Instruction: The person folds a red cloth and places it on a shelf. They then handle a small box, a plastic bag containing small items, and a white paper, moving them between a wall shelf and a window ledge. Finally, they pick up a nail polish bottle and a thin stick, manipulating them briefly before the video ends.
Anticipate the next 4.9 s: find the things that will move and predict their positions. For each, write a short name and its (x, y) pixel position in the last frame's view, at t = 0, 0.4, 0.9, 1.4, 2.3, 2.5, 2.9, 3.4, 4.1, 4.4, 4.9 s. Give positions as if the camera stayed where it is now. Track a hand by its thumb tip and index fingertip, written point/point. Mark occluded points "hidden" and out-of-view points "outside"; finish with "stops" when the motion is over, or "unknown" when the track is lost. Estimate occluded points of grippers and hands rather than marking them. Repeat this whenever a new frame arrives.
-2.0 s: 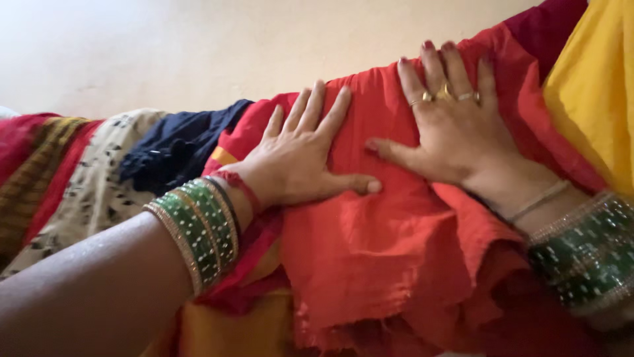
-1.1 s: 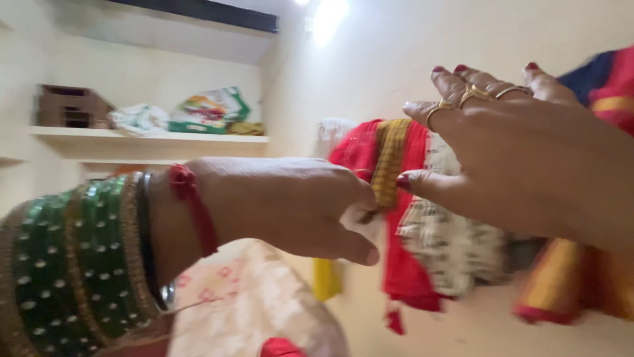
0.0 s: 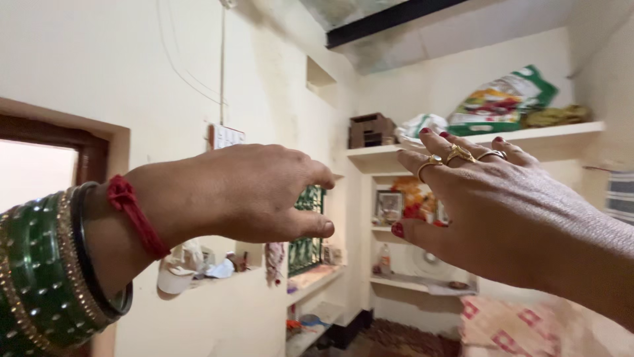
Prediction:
dark red incense box: (241, 262) (241, 262) (241, 262) (241, 262) (241, 262) (241, 262) (241, 262) (241, 262) (231, 260) (233, 252) (246, 241)
left hand: (324, 230)/(326, 185) (302, 218)/(292, 193) (290, 205)/(286, 188) (290, 214)/(284, 203) (276, 213)/(272, 206) (272, 216)/(269, 210) (262, 221)/(258, 215) (251, 230)/(245, 225) (235, 264)/(226, 263) (235, 252)/(225, 252) (248, 246)/(240, 239)
right hand: (408, 228)/(418, 152) (344, 222)/(353, 174) (320, 215)/(326, 183) (314, 218)/(318, 195) (289, 211)/(292, 198) (282, 215)/(283, 202) (264, 225)/(263, 213) (258, 224)/(257, 212) (255, 224)/(255, 216) stops

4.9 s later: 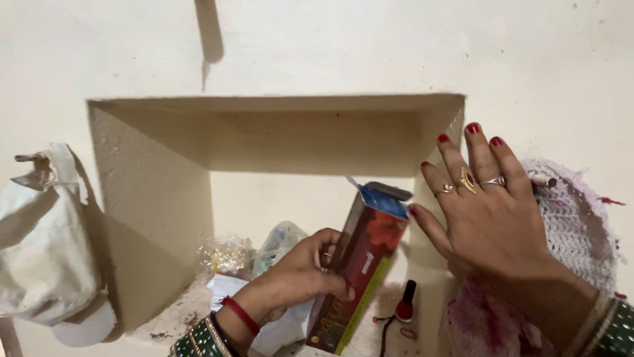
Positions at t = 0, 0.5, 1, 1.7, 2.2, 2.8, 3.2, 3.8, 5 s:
dark red incense box: (357, 270) (378, 282) (407, 271) outside hidden outside outside outside outside
left hand: (350, 295)/(354, 249) (359, 324)/(369, 260) (422, 340)/(429, 268) outside unknown
right hand: (419, 212)/(430, 159) (381, 307)/(371, 235) (418, 301)/(412, 233) outside unknown

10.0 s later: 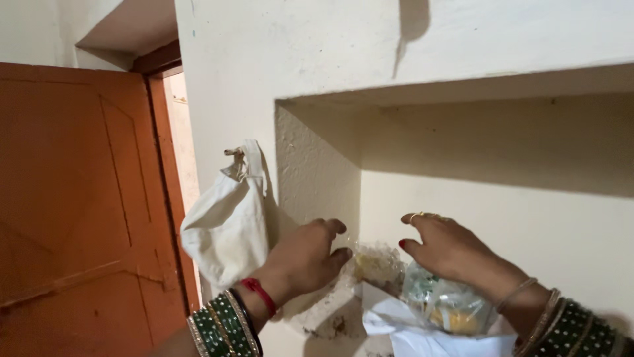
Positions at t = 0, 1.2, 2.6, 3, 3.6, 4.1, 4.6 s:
clear plastic bag with yellow packet: (376, 266) (378, 267) (411, 256) (414, 253) (409, 251) (386, 262) (384, 265)
left hand: (348, 253)/(339, 230) (371, 275)/(366, 239) (378, 265)/(380, 257) (363, 245)/(368, 236) (377, 266)/(377, 254) (370, 251)/(367, 241) (374, 254)/(371, 248)
right hand: (406, 244)/(409, 222) (390, 273)/(405, 273) (443, 252)/(437, 249) (446, 253)/(434, 252) (443, 259)/(442, 257) (390, 281)/(395, 267) (412, 272)/(405, 259)

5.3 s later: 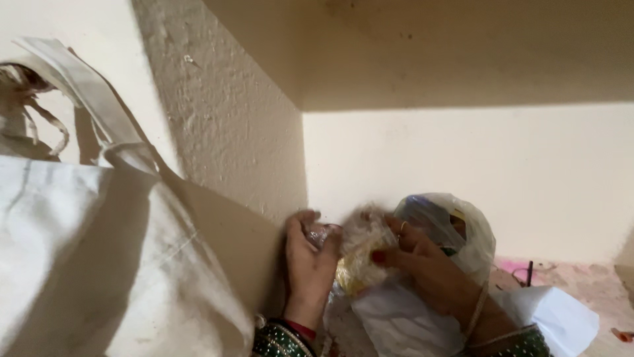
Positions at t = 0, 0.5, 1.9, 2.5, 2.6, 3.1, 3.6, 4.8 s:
clear plastic bag with yellow packet: (359, 256) (384, 229) (380, 200) (602, 189) outside hidden hidden hidden
left hand: (337, 229)/(316, 213) (389, 260)/(368, 211) (384, 211)/(375, 197) (602, 192)/(561, 172) outside unknown
right hand: (376, 253)/(359, 220) (380, 247)/(375, 216) (403, 190)/(383, 207) outside/(609, 175) outside unknown

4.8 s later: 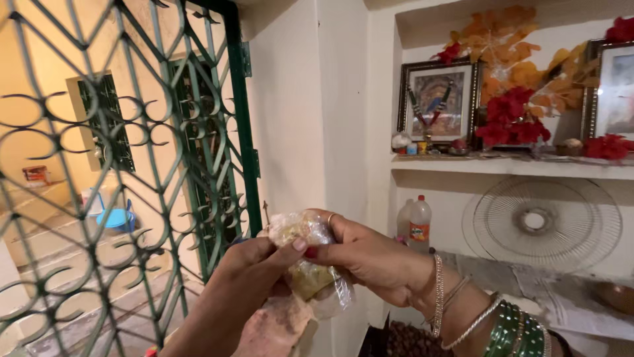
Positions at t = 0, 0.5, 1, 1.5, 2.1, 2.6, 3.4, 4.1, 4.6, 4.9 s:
clear plastic bag with yellow packet: (309, 260) (317, 220) (296, 228) (298, 281) (296, 283) (301, 298) (297, 287) (310, 243) hidden hidden
left hand: (296, 241)/(294, 273) (303, 202)/(307, 219) (291, 222)/(294, 234) (295, 279)/(299, 287) (295, 288)/(278, 282) (293, 292)/(288, 287) (286, 290)/(278, 287) (251, 226)/(239, 225) (176, 218)/(141, 209) (116, 224)/(11, 206)
right hand: (312, 250)/(295, 225) (315, 211)/(303, 196) (301, 233)/(302, 226) (308, 284)/(300, 273) (303, 292)/(304, 291) (302, 290)/(301, 292) (298, 279)/(299, 278) (247, 206)/(242, 200) (178, 189)/(157, 150) (139, 170)/(70, 101)

